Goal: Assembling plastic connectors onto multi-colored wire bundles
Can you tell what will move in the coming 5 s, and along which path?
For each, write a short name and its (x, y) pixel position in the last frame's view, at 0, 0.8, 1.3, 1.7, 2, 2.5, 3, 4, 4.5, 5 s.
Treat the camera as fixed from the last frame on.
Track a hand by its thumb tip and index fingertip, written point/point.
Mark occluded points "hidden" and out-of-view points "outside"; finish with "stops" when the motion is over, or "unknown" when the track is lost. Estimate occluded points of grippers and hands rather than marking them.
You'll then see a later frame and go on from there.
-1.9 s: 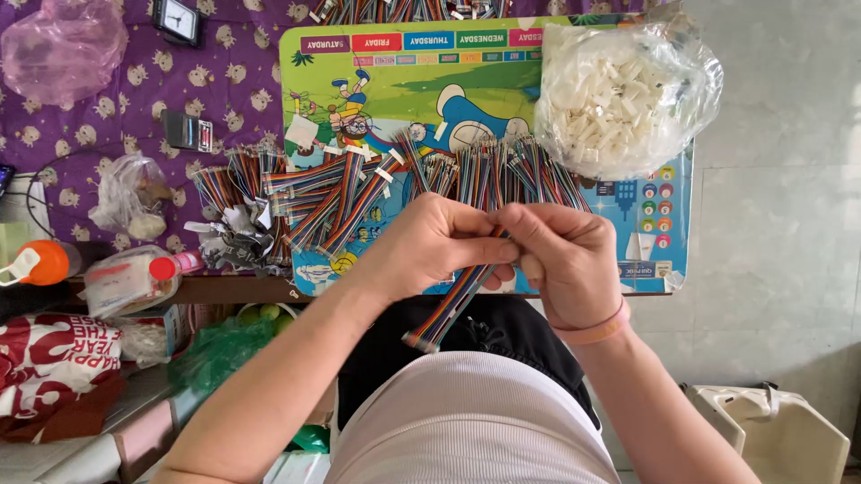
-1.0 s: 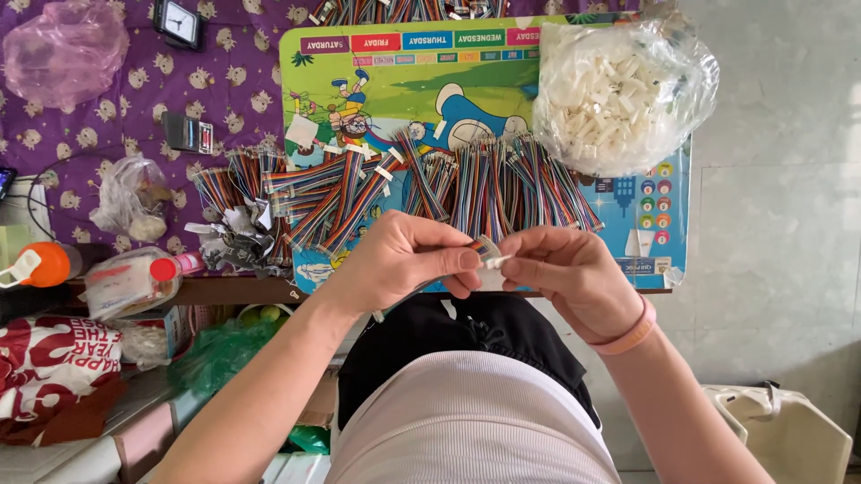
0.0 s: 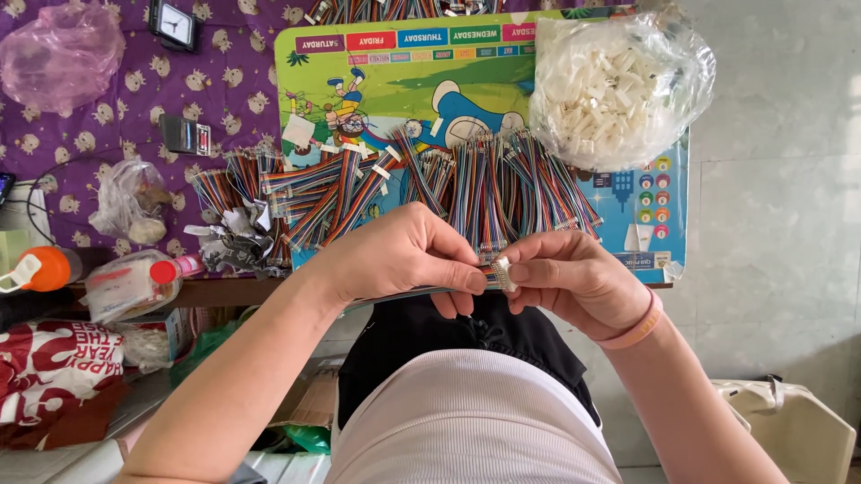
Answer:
multi-colored wire bundle: (421, 289) (420, 293) (417, 293) (419, 289) (412, 297) (434, 273) (446, 248) (350, 207) (334, 204) (334, 204)
white plastic connector: (504, 272) (498, 273) (493, 268) (494, 272) (489, 281) (492, 257) (499, 235) (387, 171) (364, 161) (364, 161)
left hand: (488, 289)/(484, 293) (482, 292)/(481, 297) (479, 287)/(477, 294) (479, 287)/(475, 300) (476, 295)/(477, 300) (473, 271)/(465, 302) (481, 253)/(466, 280) (392, 196)/(392, 205) (436, 212)/(434, 203) (533, 223)/(531, 199)
right hand: (515, 273)/(503, 263) (509, 275)/(498, 267) (497, 271)/(494, 261) (501, 275)/(498, 269) (495, 290)/(493, 272) (490, 259)/(488, 250) (496, 234)/(494, 231) (564, 158)/(555, 156) (580, 92)/(587, 86) (659, 69)/(650, 63)

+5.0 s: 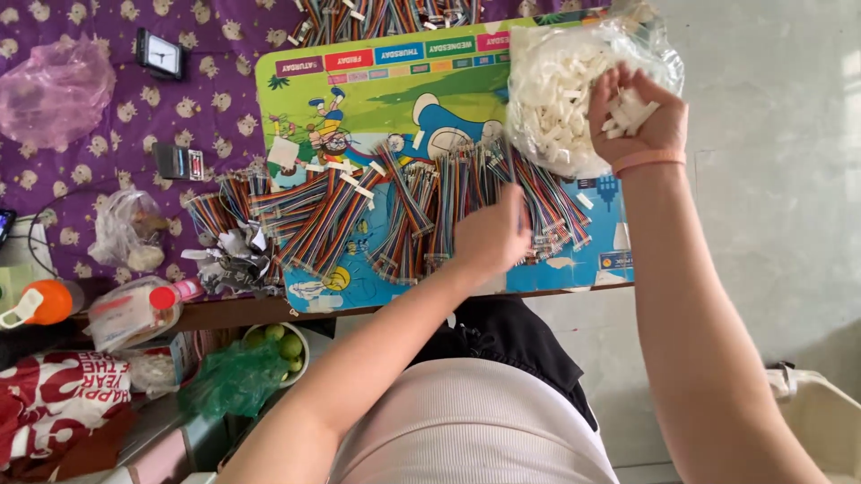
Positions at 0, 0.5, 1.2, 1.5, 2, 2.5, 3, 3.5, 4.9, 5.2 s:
handful of white connectors: (628, 113) (501, 255) (506, 302) (535, 282) (523, 260) (520, 258) (502, 251) (520, 256) (534, 265) (532, 264)
multi-colored wire bundle: (510, 181) (478, 183) (438, 204) (436, 253) (441, 278) (433, 279) (426, 285) (409, 283) (398, 291) (398, 292)
white plastic connector: hidden hidden hidden hidden hidden hidden (472, 223) (469, 244) (482, 269) (480, 267)
left hand: (522, 228)/(518, 205) (484, 233)/(484, 219) (448, 181)/(466, 192) (457, 185)/(468, 192) (482, 233)/(479, 243) (484, 241)/(480, 250) (474, 260)/(478, 268) (471, 268)/(469, 282) (465, 283)/(458, 294) (464, 281)/(460, 294)
right hand: (634, 70)/(624, 65) (487, 207)/(478, 235) (472, 276)/(477, 290) (496, 236)/(495, 266) (490, 204)/(487, 228) (485, 209)/(485, 223) (482, 220)/(467, 214) (478, 261)/(470, 247) (494, 275)/(487, 262) (485, 275)/(484, 264)

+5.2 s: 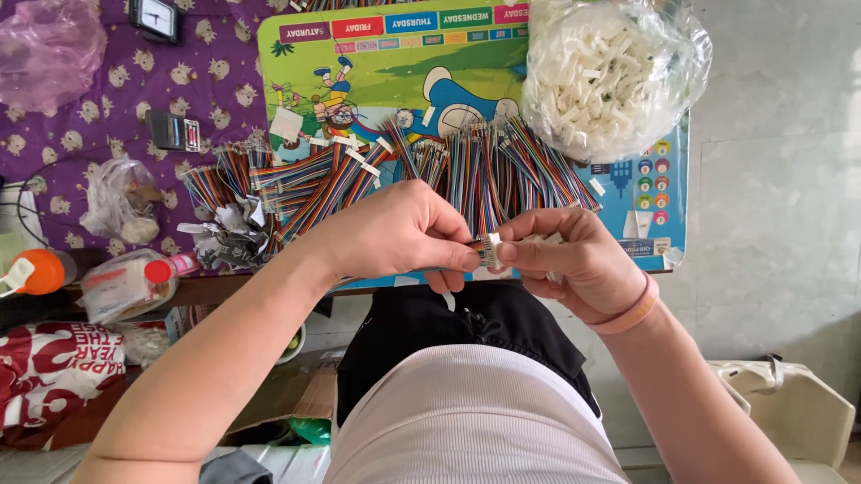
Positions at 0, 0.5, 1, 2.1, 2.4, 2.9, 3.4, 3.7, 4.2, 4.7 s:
handful of white connectors: (548, 249) (549, 243) (538, 245) (536, 245) (529, 246) (528, 241) (530, 228) (525, 234) (527, 266) (529, 262)
multi-colored wire bundle: (408, 273) (407, 269) (415, 265) (423, 259) (421, 259) (430, 245) (323, 201) stops
white plastic connector: (494, 250) (496, 250) (488, 242) (488, 241) (482, 244) (484, 223) (344, 158) stops
multi-colored wire bundle: hidden hidden hidden hidden hidden hidden (484, 187) (483, 191) (485, 184) (466, 168)
left hand: (478, 264)/(473, 276) (479, 265)/(477, 276) (478, 255)/(470, 274) (468, 251)/(458, 284) (467, 256)/(454, 286) (470, 232)/(446, 252) (448, 221)/(447, 225) (478, 232)/(466, 245) (490, 232)/(483, 246) (497, 229)/(503, 230)
right hand: (498, 258)/(497, 247) (500, 259)/(502, 249) (490, 250)/(491, 240) (487, 245)/(490, 234) (485, 252)/(486, 243) (484, 230)/(486, 226) (502, 227)/(508, 230) (498, 234)/(502, 240) (497, 245)/(491, 256) (487, 260)/(491, 275)

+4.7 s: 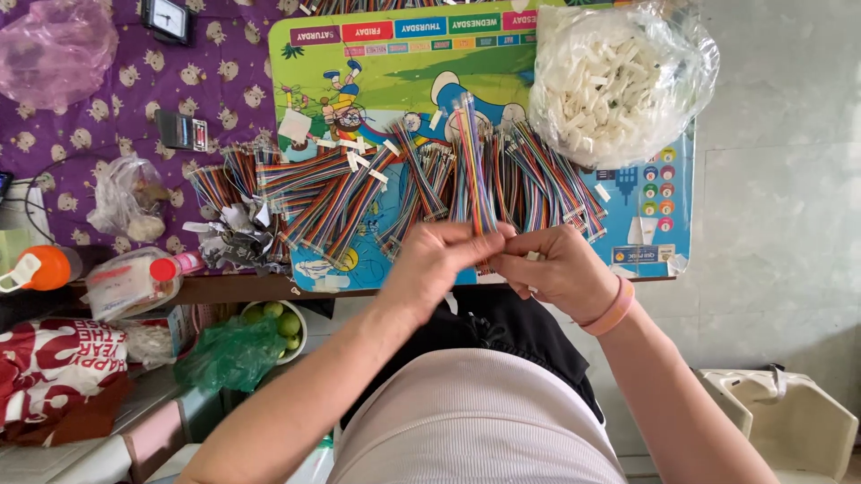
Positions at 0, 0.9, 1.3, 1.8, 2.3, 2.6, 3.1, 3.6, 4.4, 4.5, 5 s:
handful of white connectors: (535, 266) (557, 235) (545, 230) (529, 253) (548, 259) (561, 267) (563, 269) (563, 273) (551, 263) (546, 263) (543, 257)
multi-colored wire bundle: (475, 172) (459, 281) (450, 261) (448, 274) (434, 283) (424, 292) (419, 286) (417, 287) (420, 285) (422, 282) (439, 272)
white plastic connector: hidden hidden hidden (509, 227) (500, 242) (509, 258) (507, 263) (508, 267) (500, 261) (500, 263) (500, 249)
left hand: (505, 233)/(510, 234) (518, 231)/(511, 248) (498, 221)/(504, 223) (503, 257)/(509, 259) (495, 260)/(499, 262) (491, 282)/(483, 292) (489, 279)/(481, 287) (487, 279)/(482, 290) (489, 276)/(485, 294) (477, 275)/(471, 302) (491, 260)/(476, 290)
right hand: (493, 264)/(497, 278) (512, 190)/(513, 216) (545, 166)/(495, 183) (516, 198)/(498, 210) (507, 245)/(502, 234) (520, 262)/(509, 251) (522, 268)/(512, 253) (517, 271)/(511, 257) (498, 267)/(499, 257) (502, 269)/(502, 259) (495, 252)/(498, 246)

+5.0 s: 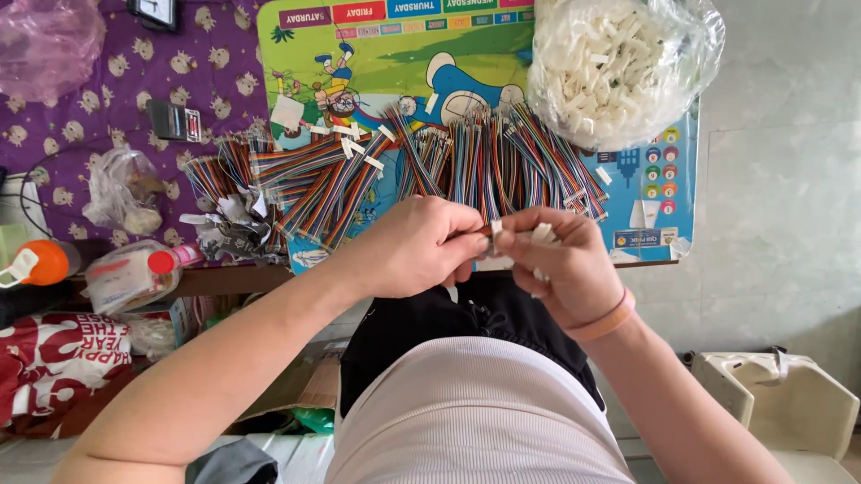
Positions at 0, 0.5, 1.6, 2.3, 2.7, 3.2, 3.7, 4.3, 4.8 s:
handful of white connectors: (542, 241) (532, 239) (543, 221) (528, 259) (546, 266) (577, 278) (582, 261) (569, 261) (555, 287)
multi-colored wire bundle: (433, 255) (437, 241) (322, 196) (319, 196) (319, 196) hidden hidden hidden hidden
white plastic connector: (496, 231) (486, 223) hidden (342, 156) (342, 156) hidden hidden hidden hidden
multi-colored wire bundle: hidden hidden (488, 181) (486, 147) (496, 149) (531, 166) (521, 166) (506, 165) (485, 221)
left hand: (488, 244)/(473, 275) (476, 241)/(453, 261) (374, 173)/(367, 164) (494, 224)/(504, 212) (500, 197)/(521, 201) (527, 239)/(553, 207) (532, 224)/(549, 205) (533, 237)/(546, 234) (475, 138)/(502, 148)
right hand: (493, 236)/(496, 230) (487, 231)/(487, 225) (543, 165)/(514, 191) (489, 234)/(484, 227) (509, 239)/(504, 244) (540, 253)/(548, 260) (536, 268)/(548, 277) (520, 263)/(528, 272) (511, 294)/(514, 303)

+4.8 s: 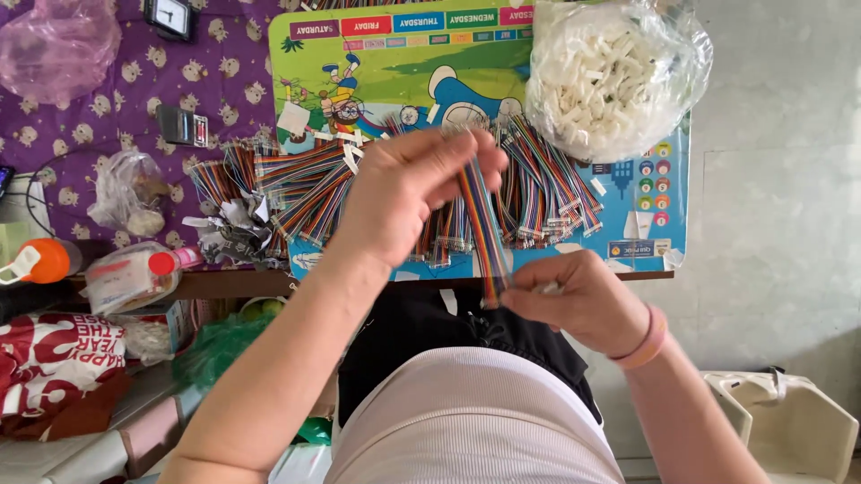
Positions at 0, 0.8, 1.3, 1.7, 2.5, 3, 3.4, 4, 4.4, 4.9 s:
handful of white connectors: (549, 288) (551, 255) (542, 260) (536, 241) (535, 247) (535, 246) (534, 252) (554, 256) stops
multi-colored wire bundle: (480, 218) (458, 276) (445, 283) (442, 245) (435, 267) (429, 265) (433, 271) (423, 251) (409, 267) (406, 260)
white plastic connector: hidden hidden hidden hidden (518, 214) (501, 211) (489, 225) (503, 226) (498, 243) (498, 245)
left hand: (471, 136)/(497, 147) (511, 232)/(505, 247) (499, 238)/(494, 245) (485, 220)/(492, 227) (490, 248)/(491, 255) (485, 246)/(486, 253) (492, 257)/(493, 267) (494, 238)/(490, 252) (481, 261)/(470, 272) (478, 258)/(473, 268)
right hand: (506, 295)/(509, 303) (521, 199)/(523, 231) (514, 205)/(506, 228) (544, 211)/(489, 183) (521, 223)/(501, 203) (518, 213)/(495, 202) (497, 221)/(484, 208) (506, 241)/(498, 227) (509, 251)/(496, 233) (510, 253)/(499, 235)

